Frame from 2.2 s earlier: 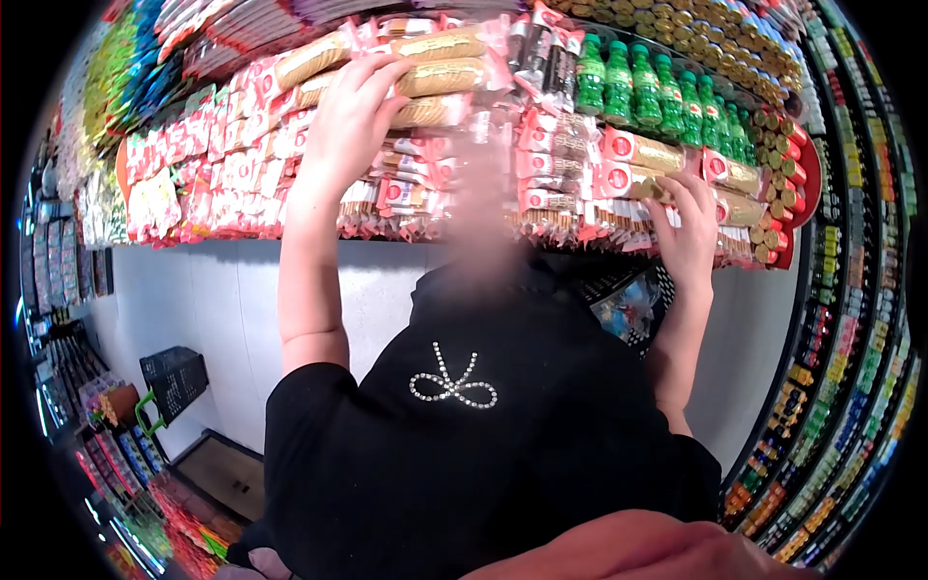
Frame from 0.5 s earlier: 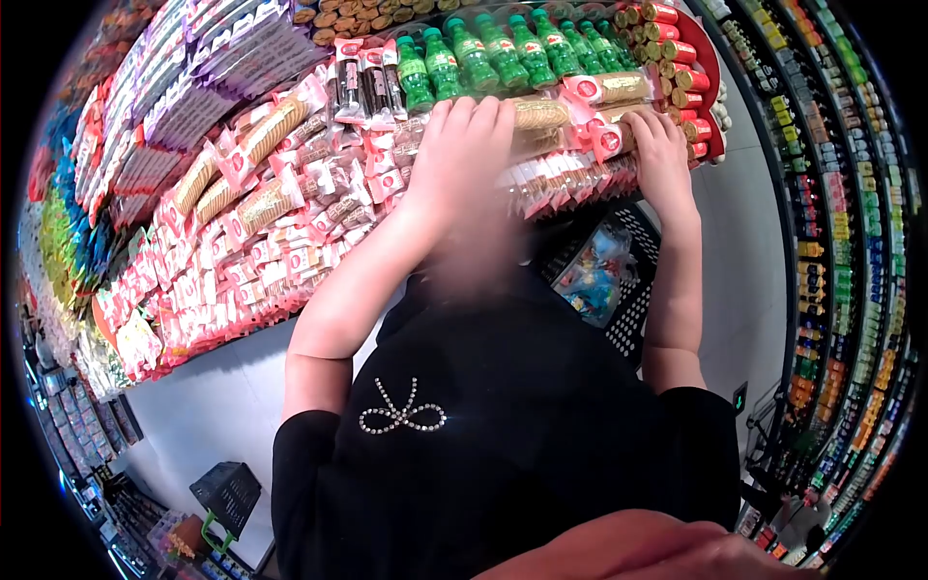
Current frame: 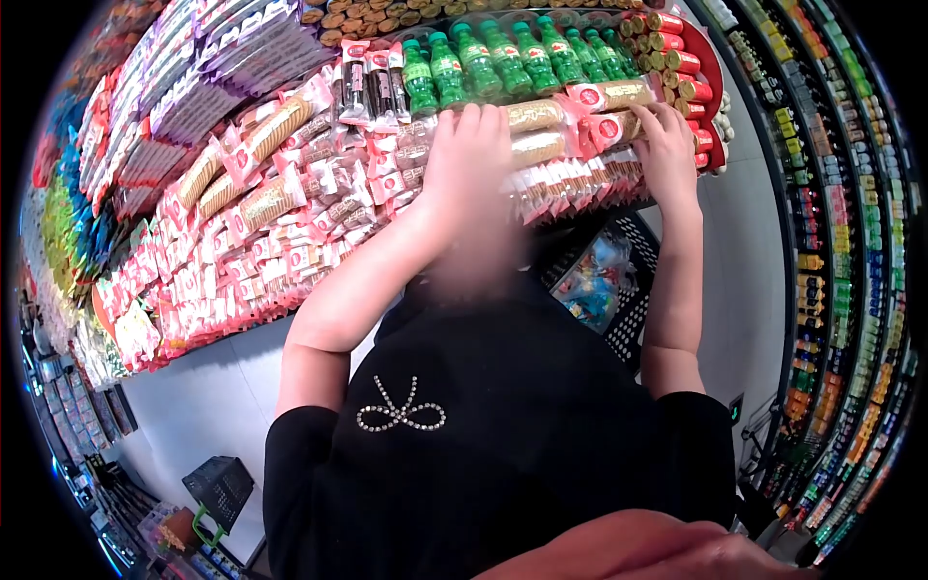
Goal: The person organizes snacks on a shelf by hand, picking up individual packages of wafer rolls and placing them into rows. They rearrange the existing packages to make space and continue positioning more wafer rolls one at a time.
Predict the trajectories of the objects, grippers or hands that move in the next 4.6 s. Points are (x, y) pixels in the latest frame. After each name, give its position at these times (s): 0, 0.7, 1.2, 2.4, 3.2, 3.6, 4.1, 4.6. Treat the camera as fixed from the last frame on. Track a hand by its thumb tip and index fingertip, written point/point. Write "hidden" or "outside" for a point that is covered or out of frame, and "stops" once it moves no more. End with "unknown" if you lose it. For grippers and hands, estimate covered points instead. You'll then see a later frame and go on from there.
gold wafer roll pack with red ends: (276, 129) (276, 129) (276, 129) (439, 175) (522, 158) (515, 142) (514, 146) (524, 157)
left hand: (488, 144)/(496, 112) (495, 132)/(495, 121) (479, 194)/(495, 154) (409, 216)/(416, 162) (495, 200)/(501, 168) (495, 170)/(493, 160) (494, 172)/(491, 160) (326, 202)/(326, 169)
right hand: (645, 141)/(637, 104) (638, 142)/(633, 108) (634, 141)/(627, 104) (543, 210)/(587, 116) (561, 170)/(546, 133) (541, 157)/(532, 120) (543, 165)/(534, 120) (540, 164)/(527, 122)

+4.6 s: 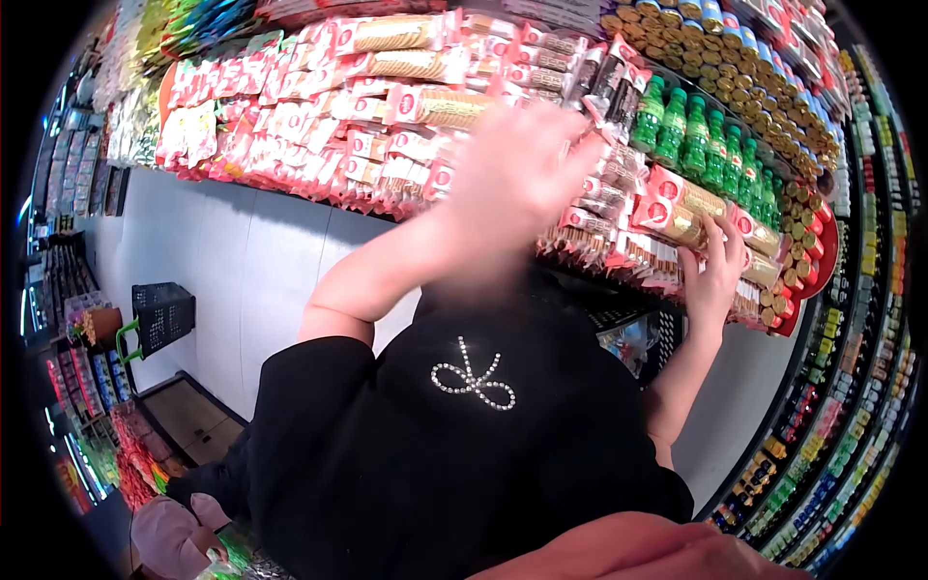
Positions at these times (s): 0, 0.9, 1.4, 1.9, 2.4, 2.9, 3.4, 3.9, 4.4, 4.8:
gold wafer roll pack with red ends: (442, 107) (467, 100) (706, 209) (703, 206) (705, 211) (689, 216) (688, 229) stops
left hand: (564, 169)/(596, 147) (458, 122)/(486, 78) (692, 219)/(711, 204) (693, 210)/(709, 195) (689, 222)/(715, 196) (629, 239)/(669, 207) (647, 251)/(689, 227) (641, 279)/(687, 248) (383, 71)/(399, 6) (391, 65)/(418, 18)
right hand: (687, 251)/(706, 217) (692, 271)/(724, 241) (699, 260)/(729, 256) (692, 253)/(724, 245) (691, 255)/(721, 242) (686, 265)/(718, 246) (688, 278)/(710, 259) (688, 279)/(709, 264) (688, 267)/(704, 255) (681, 269)/(695, 257)

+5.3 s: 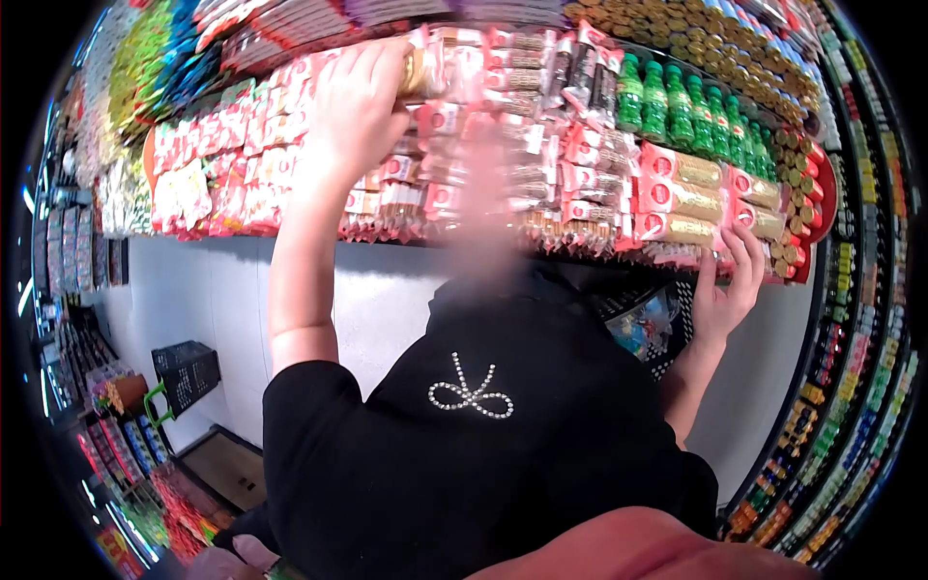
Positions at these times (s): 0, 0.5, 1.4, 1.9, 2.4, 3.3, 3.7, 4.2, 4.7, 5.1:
gold wafer roll pack with red ends: (394, 72) (667, 270) (669, 231) (686, 193) (732, 189) (711, 180) (690, 173) stops
gold wafer roll pack with red ends: hidden (682, 286) (763, 194) (751, 187) (756, 193) (762, 198) stops
gold wafer roll pack with red ends: (385, 56) (385, 56) (385, 56) (385, 56) (385, 56) (385, 56) (385, 56) (378, 54) (366, 37) (675, 230)
left hand: (390, 98)/(408, 45) (667, 261)/(680, 248) (640, 243)/(688, 209) (661, 218)/(686, 181) (716, 200)/(726, 178) (687, 186)/(719, 163) (578, 180)/(610, 137) (345, 67)/(365, 35) (349, 60)/(358, 23) (629, 227)/(668, 201)
right hand: (705, 246)/(721, 230) (647, 304)/(677, 232) (792, 196)/(787, 192) (772, 198)/(790, 212) (770, 204)/(793, 212) (746, 213)/(766, 191) (751, 237)/(774, 215) (720, 227)/(737, 198) (729, 251)/(747, 229) (716, 263)/(747, 233)

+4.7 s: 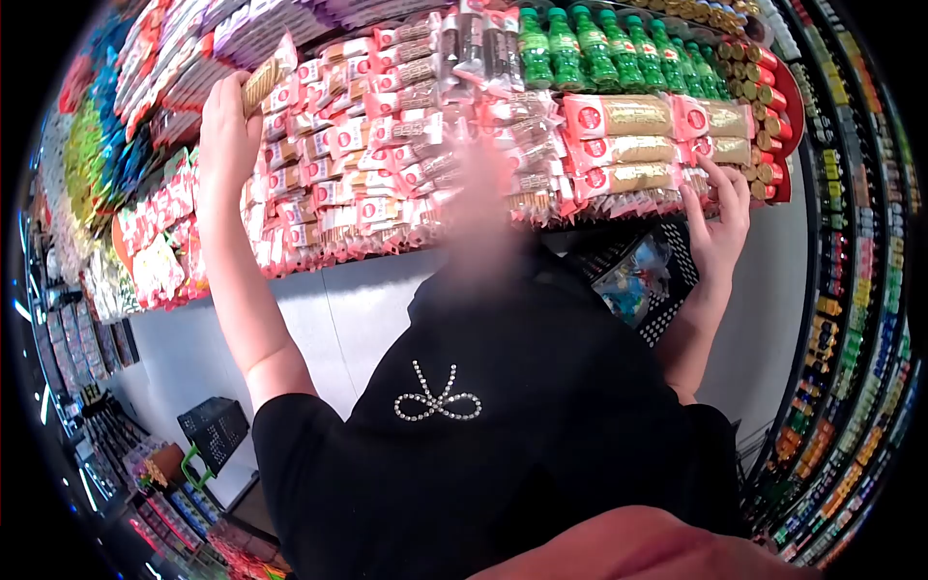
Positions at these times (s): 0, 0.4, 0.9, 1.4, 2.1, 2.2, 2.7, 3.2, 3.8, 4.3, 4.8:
gold wafer roll pack with red ends: (258, 84) (610, 180) (662, 188) (645, 146) (639, 143) (640, 144) (639, 151) (637, 165) (639, 159) (683, 168) (611, 92)
left hand: (249, 111)/(245, 75) (555, 190)/(592, 151) (623, 198)/(645, 159) (616, 155)/(634, 120) (615, 160)/(626, 125) (613, 157)/(624, 127) (605, 175)/(624, 131) (604, 199)/(621, 153) (608, 194)/(617, 159) (629, 183)/(653, 122) (599, 167)/(613, 135)
right hand: (686, 186)/(701, 157) (673, 203)/(701, 162) (698, 191)/(716, 169) (670, 150)/(694, 130) (658, 155)/(692, 133) (658, 157)/(691, 136) (657, 164)/(688, 141) (657, 174)/(685, 152) (648, 200)/(670, 170) (690, 185)/(695, 150) (635, 104)/(627, 72)

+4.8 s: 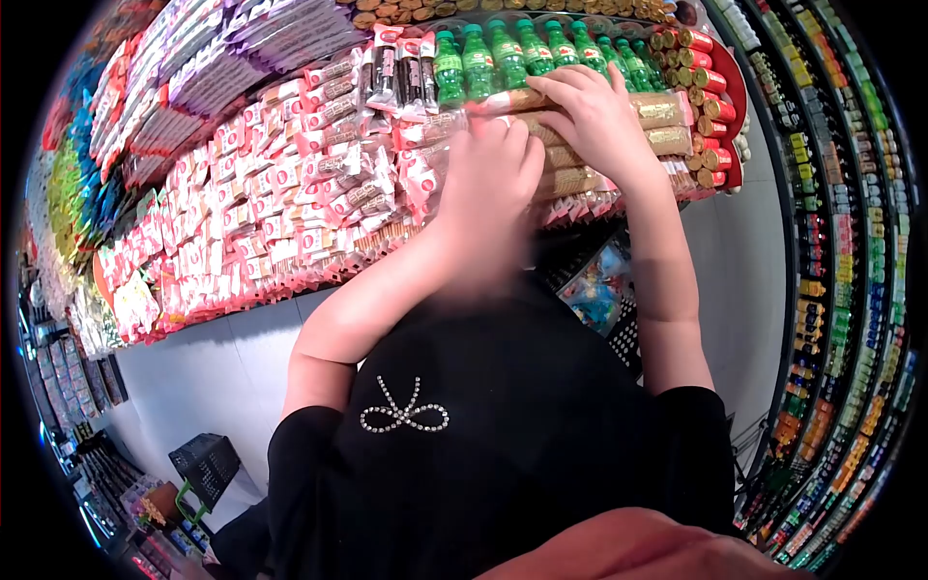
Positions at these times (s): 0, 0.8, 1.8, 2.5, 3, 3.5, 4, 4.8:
small brown wafer roll pack: hidden (428, 177) (461, 174) (439, 177) hidden hidden hidden hidden
left hand: (519, 177)/(528, 143) (437, 211)/(429, 179) (370, 194)/(353, 166) (344, 168)/(345, 139) (323, 210)/(304, 191) (327, 211)/(319, 189) (334, 203)/(327, 197) (293, 241)/(285, 210)
right hand: (548, 109)/(536, 77) (493, 182)/(480, 157) (475, 187)/(467, 164) (438, 200)/(433, 164) (346, 193)/(330, 173) (355, 180)/(343, 163) (345, 157)/(338, 141) (323, 188)/(320, 158)

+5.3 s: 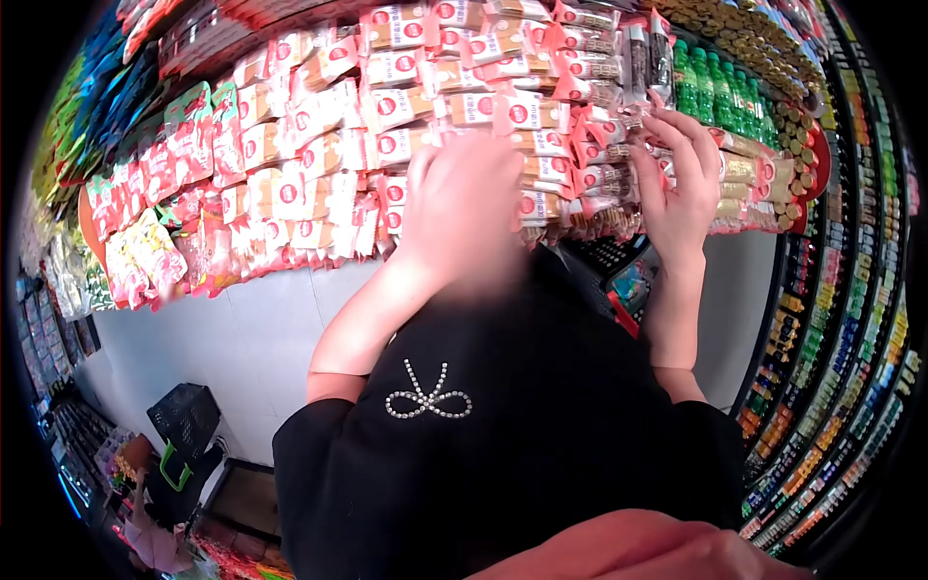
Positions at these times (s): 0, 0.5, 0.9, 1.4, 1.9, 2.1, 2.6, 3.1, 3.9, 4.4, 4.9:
small white and tan snack pack: hidden hidden hidden hidden hidden hidden (382, 188) (350, 194) (371, 195) (403, 179) (409, 162)
left hand: (505, 198)/(520, 159) (566, 183)/(576, 148) (587, 176)/(585, 143) (585, 178)/(588, 132) (462, 175)/(455, 146) (391, 179)/(377, 152) (334, 195)/(319, 175) (341, 235)/(358, 171) (330, 225)/(363, 204) (356, 203)/(363, 189) (402, 109)/(399, 87)
right hand: (626, 152)/(641, 121) (617, 165)/(632, 118) (636, 170)/(648, 128) (649, 180)/(660, 146) (581, 154)/(587, 112) (519, 134)/(512, 92) (529, 115)/(508, 82) (361, 237)/(320, 210) (380, 217)/(352, 182) (473, 193)/(450, 162) (477, 186)/(471, 156)

